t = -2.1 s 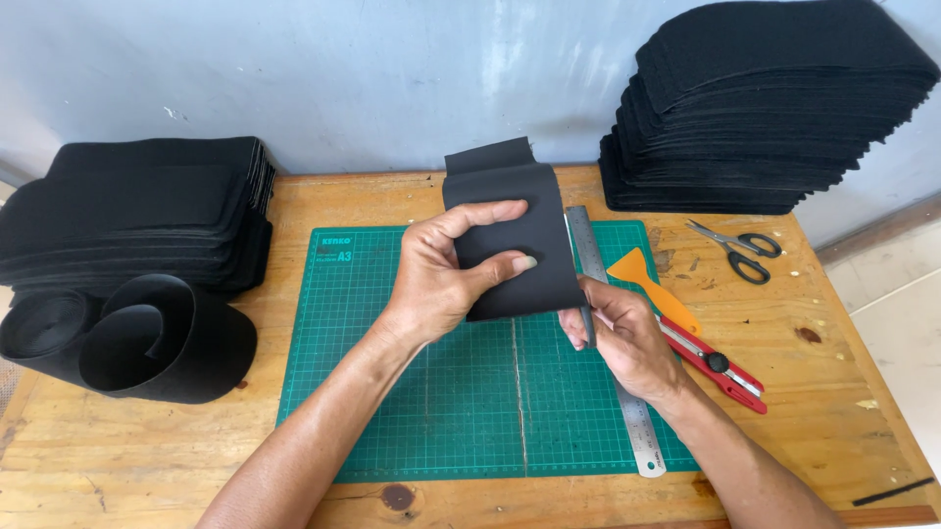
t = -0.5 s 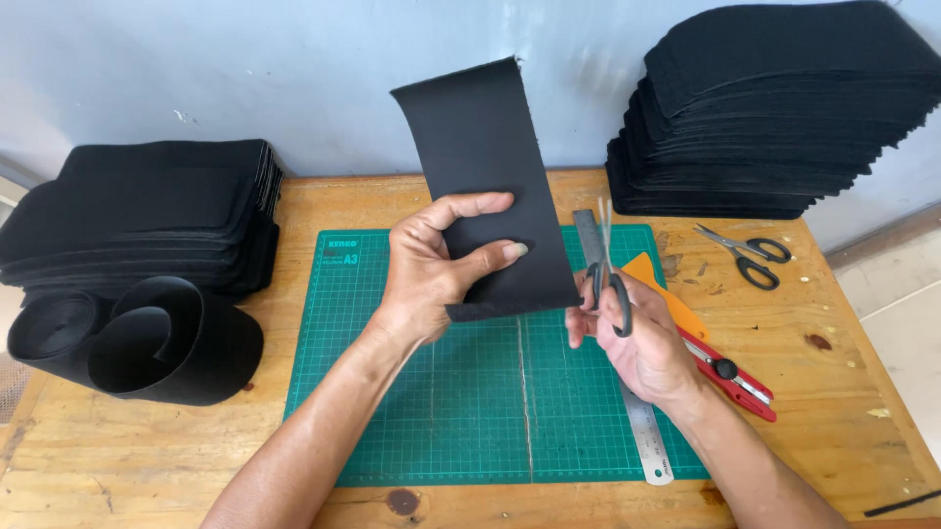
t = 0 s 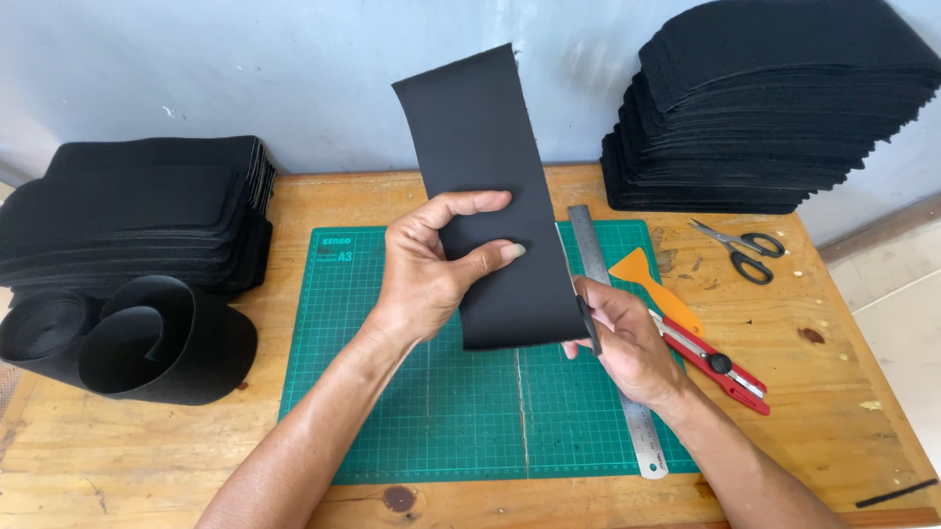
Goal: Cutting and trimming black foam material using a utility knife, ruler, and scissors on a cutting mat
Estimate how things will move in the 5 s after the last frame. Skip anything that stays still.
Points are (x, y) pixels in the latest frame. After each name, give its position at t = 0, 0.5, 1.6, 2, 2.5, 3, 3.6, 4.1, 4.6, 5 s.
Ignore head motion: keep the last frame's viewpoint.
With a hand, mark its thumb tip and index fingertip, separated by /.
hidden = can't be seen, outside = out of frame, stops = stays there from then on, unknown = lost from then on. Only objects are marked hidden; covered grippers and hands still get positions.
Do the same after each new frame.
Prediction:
black rectangular foam strip: (494, 206) (495, 208) (512, 226) (512, 224) (511, 224) (514, 223) (493, 209) (524, 241) (497, 265) (493, 258)
black-handled scissors: (578, 294) (585, 292) (583, 282) (585, 286) (585, 288) (588, 283) (572, 279) (604, 267) (587, 276) (578, 287)
left hand: (516, 246)/(500, 192) (521, 252)/(504, 195) (536, 268)/(524, 210) (536, 274)/(525, 215) (537, 272)/(525, 215) (539, 273)/(527, 213) (524, 265)/(503, 188) (550, 291)/(532, 207) (510, 249)/(487, 175) (508, 246)/(483, 172)
right hand: (571, 324)/(563, 332) (579, 315)/(568, 334) (563, 305)/(571, 331) (579, 316)/(570, 333) (560, 309)/(559, 331) (570, 311)/(564, 331) (569, 323)/(577, 341) (573, 296)/(588, 299) (581, 300)/(573, 314) (577, 314)/(570, 324)

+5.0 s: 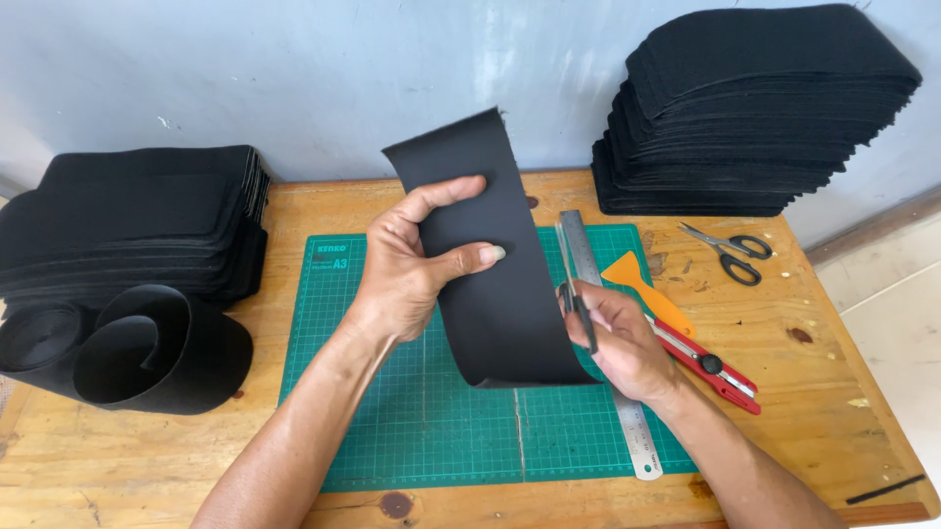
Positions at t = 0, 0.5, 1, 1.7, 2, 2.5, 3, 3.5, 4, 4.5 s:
black rectangular foam strip: (488, 262) (500, 269) (500, 267) (512, 278) (510, 279) (521, 289) (525, 294) (521, 287) stops
left hand: (503, 249)/(477, 178) (512, 257)/(490, 183) (511, 261)/(490, 183) (520, 272)/(501, 194) (519, 268)/(499, 190) (528, 278)/(512, 205) (536, 288)/(521, 212) (529, 285)/(515, 208) (528, 282)/(513, 208) (515, 258)/(506, 203)
right hand: (572, 316)/(565, 327) (557, 319)/(551, 335) (555, 322)/(546, 333) (553, 317)/(553, 344) (560, 322)/(548, 340) (558, 313)/(566, 342) (564, 310)/(572, 336) (558, 314)/(564, 342) (565, 319)/(573, 348) (553, 320)/(555, 344)

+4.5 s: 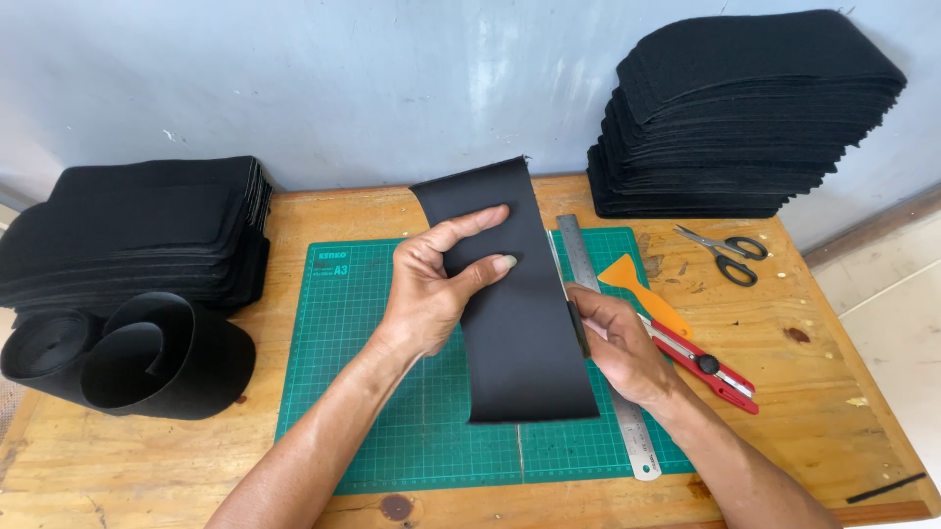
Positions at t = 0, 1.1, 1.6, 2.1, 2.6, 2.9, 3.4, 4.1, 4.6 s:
black rectangular foam strip: (512, 292) (525, 304) (521, 310) (489, 296) (499, 308) (512, 324) (516, 331) (523, 335) (520, 339)
black-handled scissors: (568, 297) (571, 275) (573, 290) (576, 283) (587, 273) (564, 298) (561, 298) (559, 288) (567, 302)
left hand: (508, 261)/(498, 208) (526, 279)/(518, 225) (525, 272)/(515, 223) (496, 247)/(480, 203) (504, 262)/(496, 228) (507, 257)/(497, 220) (508, 258)/(498, 216) (514, 265)/(503, 222) (514, 266)/(505, 222)
right hand: (545, 321)/(548, 345) (552, 302)/(560, 336) (546, 325)/(562, 314) (575, 314)/(556, 324) (580, 298)/(569, 317) (548, 316)/(541, 332) (546, 312)/(551, 338) (547, 311)/(538, 334) (549, 316)/(546, 342)

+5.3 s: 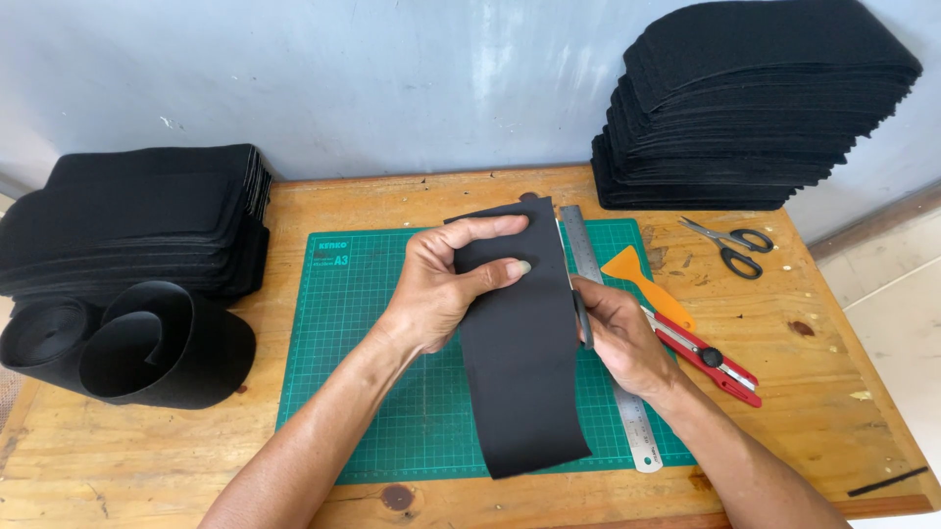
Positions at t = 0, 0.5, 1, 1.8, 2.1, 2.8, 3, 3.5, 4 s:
black rectangular foam strip: (519, 335) (525, 334) (521, 325) (526, 336) (525, 343) (482, 305) (448, 304) (454, 309) (507, 332)
black-handled scissors: (573, 288) (577, 288) (576, 282) (579, 278) (581, 280) (651, 236) (700, 225) (693, 225) (598, 255)
left hand: (527, 266)/(519, 218) (529, 273)/(522, 223) (531, 272)/(522, 224) (538, 283)/(533, 234) (539, 287)/(534, 238) (495, 252)/(488, 209) (461, 253)/(457, 215) (471, 259)/(468, 227) (530, 293)/(539, 255)
right hand: (560, 306)/(551, 323) (552, 303)/(548, 326) (558, 305)/(557, 328) (555, 290)/(557, 320) (562, 295)/(569, 324) (631, 260)/(613, 281) (686, 244)/(643, 263) (672, 247)/(632, 265) (577, 290)/(589, 255)

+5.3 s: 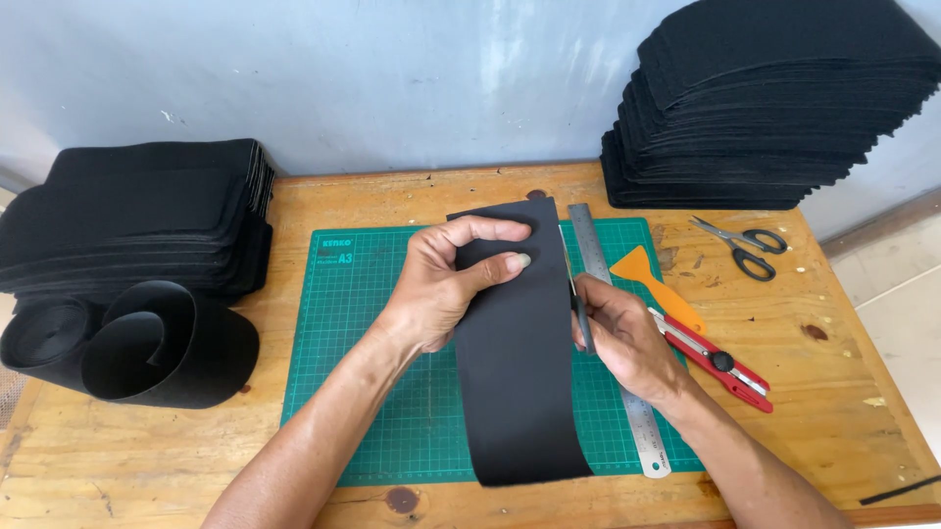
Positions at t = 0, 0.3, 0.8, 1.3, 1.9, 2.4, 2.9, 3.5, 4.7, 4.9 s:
black rectangular foam strip: (513, 342) (516, 319) (523, 337) (525, 335) (533, 277) (522, 274) (498, 285) (515, 278) (457, 284) (457, 284)
black-handled scissors: (573, 291) (575, 289) (578, 288) (615, 261) (602, 274) (601, 285) (609, 273) (596, 277) (544, 316) (542, 315)
left hand: (525, 261)/(521, 231) (531, 267)/(527, 236) (535, 270)/(533, 240) (537, 275)/(532, 232) (529, 277)/(527, 242) (567, 337)/(533, 197) (527, 295)/(523, 279) (525, 294)/(509, 269) (499, 265)/(486, 249) (498, 264)/(488, 247)
right hand: (564, 323)/(569, 335) (561, 312)/(566, 333) (565, 314)/(571, 329) (603, 285)/(575, 291) (568, 301)/(594, 271) (577, 307)/(601, 263) (566, 301)/(583, 274) (561, 311)/(583, 280) (538, 342)/(540, 359) (537, 341)/(540, 362)

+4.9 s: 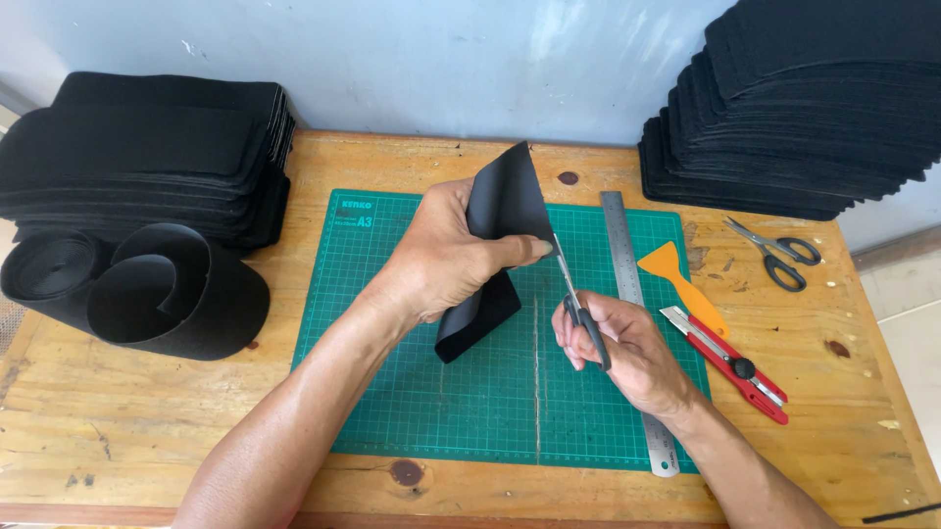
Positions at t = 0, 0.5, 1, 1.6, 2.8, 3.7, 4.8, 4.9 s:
black rectangular foam strip: (493, 262) (494, 262) (497, 265) (499, 271) (506, 278) (502, 271) stops
left hand: (538, 245)/(530, 226) (541, 244)/(534, 229) (550, 251)/(537, 232) (539, 255)/(532, 240) (557, 269)/(548, 253) (547, 259)/(540, 238) stops
right hand: (569, 329)/(567, 351) (565, 330)/(572, 356) (569, 333)/(574, 361) stops

